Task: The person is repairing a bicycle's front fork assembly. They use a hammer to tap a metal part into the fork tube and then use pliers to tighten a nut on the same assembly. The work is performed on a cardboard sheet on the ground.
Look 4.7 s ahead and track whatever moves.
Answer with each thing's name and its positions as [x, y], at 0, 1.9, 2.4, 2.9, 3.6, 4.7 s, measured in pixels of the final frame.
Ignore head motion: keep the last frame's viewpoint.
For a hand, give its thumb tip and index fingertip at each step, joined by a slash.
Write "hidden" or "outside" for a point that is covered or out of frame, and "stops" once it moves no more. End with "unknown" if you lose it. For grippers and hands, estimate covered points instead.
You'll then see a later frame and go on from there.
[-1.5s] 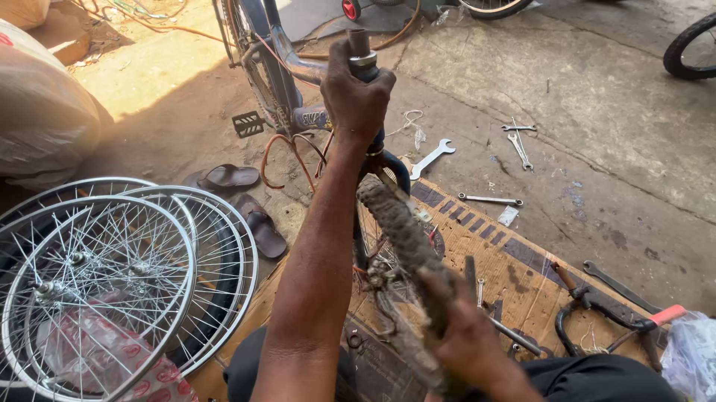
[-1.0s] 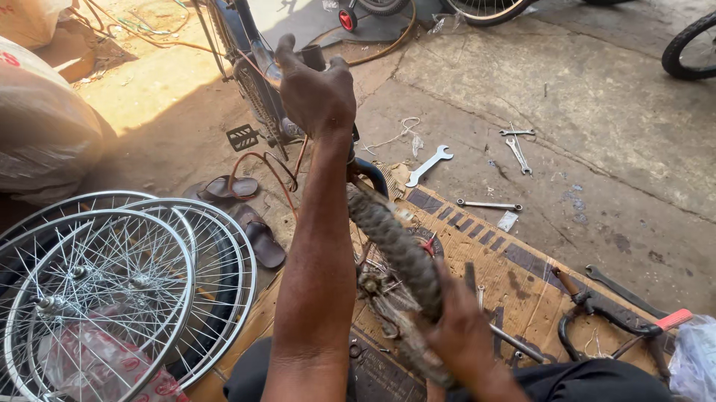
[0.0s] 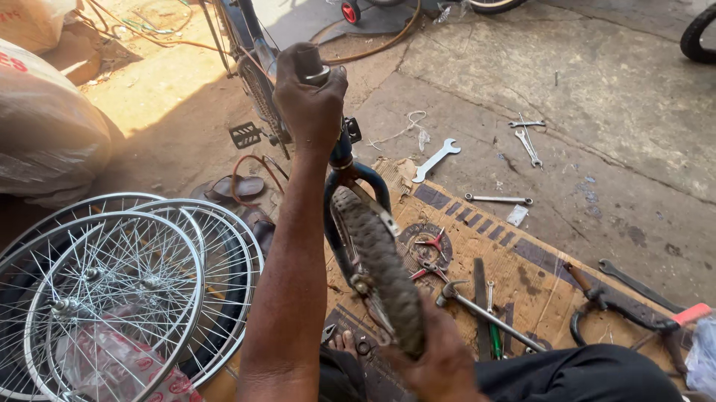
blue bicycle frame: [304, 98] [314, 103] [336, 114] [360, 125] [316, 105] [316, 140]
front wheel with knobby tire and blue fork: [375, 266] [374, 288] [384, 276] [411, 265] [404, 281] [384, 285]
left hand: [338, 69]/[313, 49] [352, 91]/[327, 69] unknown
right hand: [385, 348]/[425, 281] [384, 383]/[420, 311] [398, 386]/[431, 314] [503, 279]/[510, 235] [484, 333]/[493, 287] [446, 285]/[444, 276]

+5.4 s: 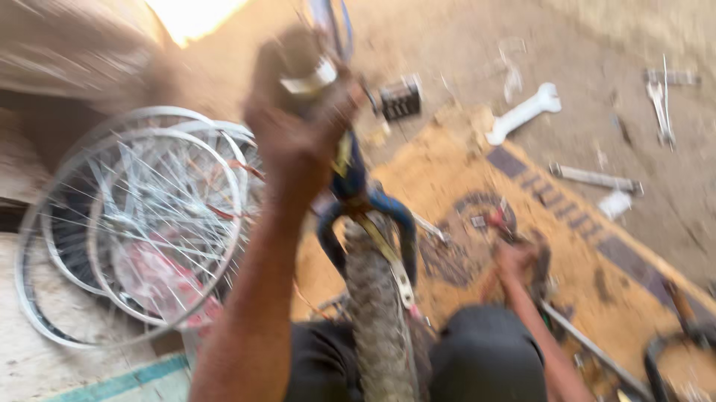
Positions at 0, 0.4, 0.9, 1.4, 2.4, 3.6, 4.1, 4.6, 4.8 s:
blue bicycle frame: [333, 112] [297, 92] [261, 100] [239, 80] [235, 83] [233, 83] [238, 81] [231, 78] [225, 77]
front wheel with knobby tire and blue fork: [380, 307] [366, 309] [361, 305] stops
red-handled pliers: [506, 232] [503, 273] [456, 140] [373, 78] [384, 73] [397, 58] [380, 66] [390, 55] [391, 77]
left hand: [357, 83]/[323, 48] [352, 121]/[318, 67] [328, 128]/[288, 82] [331, 121]/[286, 85] [328, 125]/[285, 83] [327, 125]/[273, 79] [327, 113]/[269, 73] [323, 111]/[264, 71] [317, 114]/[252, 61]
right hand: [496, 240]/[506, 233] [511, 247]/[497, 241] [478, 182]/[467, 152] [436, 97]/[397, 47] [458, 55]/[406, 42] [455, 79]/[430, 37] [445, 36]/[393, 27] [429, 41]/[439, 39] [483, 93]/[512, 90]

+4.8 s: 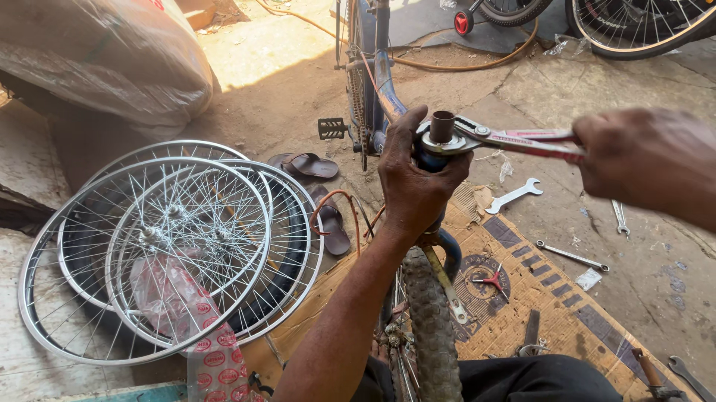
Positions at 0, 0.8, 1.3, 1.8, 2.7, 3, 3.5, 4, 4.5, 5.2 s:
blue bicycle frame: [401, 117] [402, 113] [404, 110] [407, 115] [376, 127] [372, 133] [371, 123] [392, 123] [401, 114] [395, 116]
front wheel with knobby tire and blue fork: [427, 324] [427, 324] [427, 324] [427, 324] [427, 324] [401, 335] [447, 295] [455, 322] [421, 326] [444, 286]
red-handled pliers: [503, 137] [485, 127] [502, 152] [495, 136] [479, 267] [458, 362] stops
left hand: [469, 154]/[429, 110] [474, 155]/[426, 124] [474, 162]/[423, 115] [475, 156]/[429, 120] [420, 133]/[406, 112] [414, 130]/[398, 109] [414, 122]/[396, 98] [450, 108]/[432, 82] [449, 97]/[436, 81] [443, 122]/[425, 106]
right hand: [574, 159]/[593, 160] [519, 116]/[492, 104] [586, 176]/[598, 184] [534, 132]/[524, 126] [481, 267]/[479, 273] outside/[441, 353] [523, 337]/[540, 290] [498, 365]/[524, 310] [419, 399]/[468, 358] [524, 308]/[526, 276]

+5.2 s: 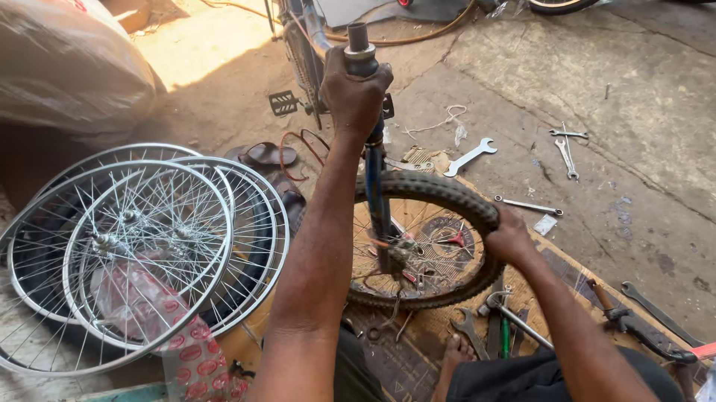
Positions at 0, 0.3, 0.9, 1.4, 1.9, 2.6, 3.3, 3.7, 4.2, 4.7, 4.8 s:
blue bicycle frame: [336, 69] [349, 61] [353, 76] [352, 79] [351, 70] [335, 76] [344, 84] [355, 94] [374, 124] [409, 135] [409, 128]
front wheel with knobby tire and blue fork: [414, 240] [376, 261] [403, 267] [410, 286] [422, 287] [441, 271] [394, 282] [417, 288] stops
red-handled pliers: [409, 275] [409, 275] [409, 275] [409, 275] [409, 275] [409, 275] [409, 275] [409, 275] [409, 275] [432, 266] [436, 264]
left hand: [381, 69]/[362, 56] [391, 70]/[373, 55] [408, 95]/[385, 76] [407, 104]/[383, 83] [413, 90]/[387, 73] [378, 94]/[354, 81] [389, 79]/[372, 77] [390, 78]/[381, 81] [371, 76]/[362, 89] [424, 99]/[417, 101] [433, 98]/[418, 92]
right hand: [487, 245]/[486, 217] [370, 326]/[420, 273] [483, 279]/[485, 251] [426, 349]/[462, 315] [436, 357]/[471, 312] [488, 304]/[478, 264] [387, 354]/[417, 306] [434, 353]/[453, 300] [412, 391]/[432, 323] [438, 266]/[445, 257] [428, 283]/[435, 274]

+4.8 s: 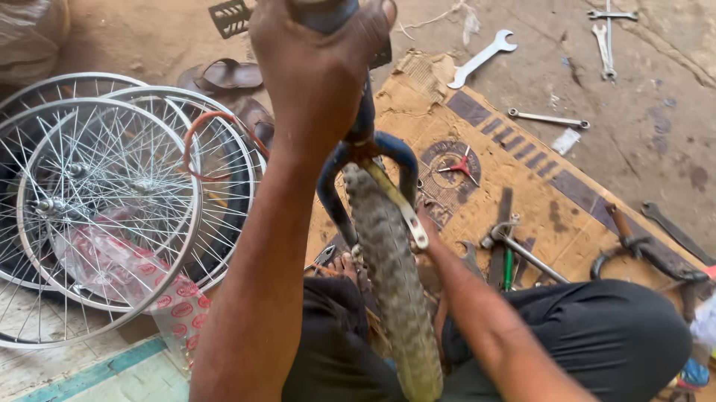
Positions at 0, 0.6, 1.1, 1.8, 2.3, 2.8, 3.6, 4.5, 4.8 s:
blue bicycle frame: [347, 73] [317, 30] outside outside outside outside outside outside [250, 1]
red-handled pliers: [433, 211] [448, 190] [469, 214] [483, 17] outside [465, 2] [465, 11] outside [486, 112]
left hand: [375, 22]/[354, 13] [378, 11]/outside [382, 25]/outside [386, 24]/[342, 6] [402, 23]/[351, 5] [396, 21]/outside [390, 20]/outside [371, 22]/[325, 9] [374, 35]/[326, 15]
right hand: [419, 220]/[427, 210] [442, 182]/[482, 182] [451, 205]/[464, 203] [501, 110]/[495, 77] [570, 31]/outside [553, 47]/outside [574, 52]/outside outside [514, 173]/[497, 167]

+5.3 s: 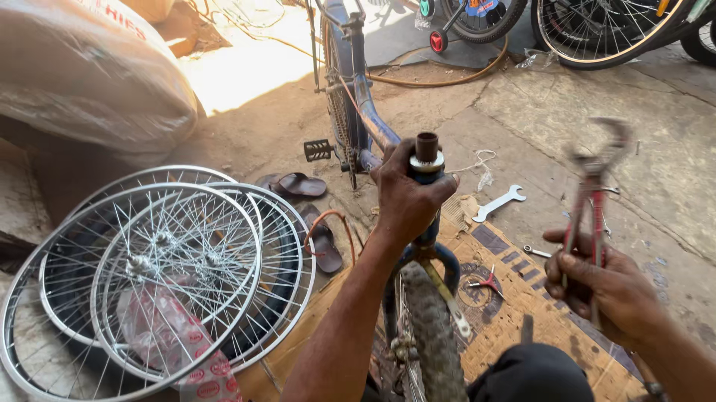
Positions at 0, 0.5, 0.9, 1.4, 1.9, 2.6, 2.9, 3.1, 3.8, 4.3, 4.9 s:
red-handled pliers: [590, 201] [500, 196] [495, 193] [478, 158] [496, 191] [494, 191] [481, 147] [480, 158] [493, 186] [490, 178] [475, 154]
left hand: [454, 179]/[433, 154] [466, 183]/[442, 161] [465, 183]/[441, 156] [454, 179]/[424, 138] [461, 189]/[441, 154] [458, 185]/[443, 156] [454, 182]/[437, 144] [453, 184]/[436, 145] [447, 184]/[440, 156] [447, 183]/[440, 161] [447, 184]/[428, 155]
right hand: [560, 260]/[548, 237] [563, 228]/[532, 178] [576, 209]/[538, 178] [497, 145]/[483, 135] [545, 225]/[537, 173] [552, 210]/[553, 175] [506, 128]/[491, 117] [505, 149]/[492, 130] [583, 208]/[545, 171] [581, 198]/[532, 162] [490, 140]/[481, 128]

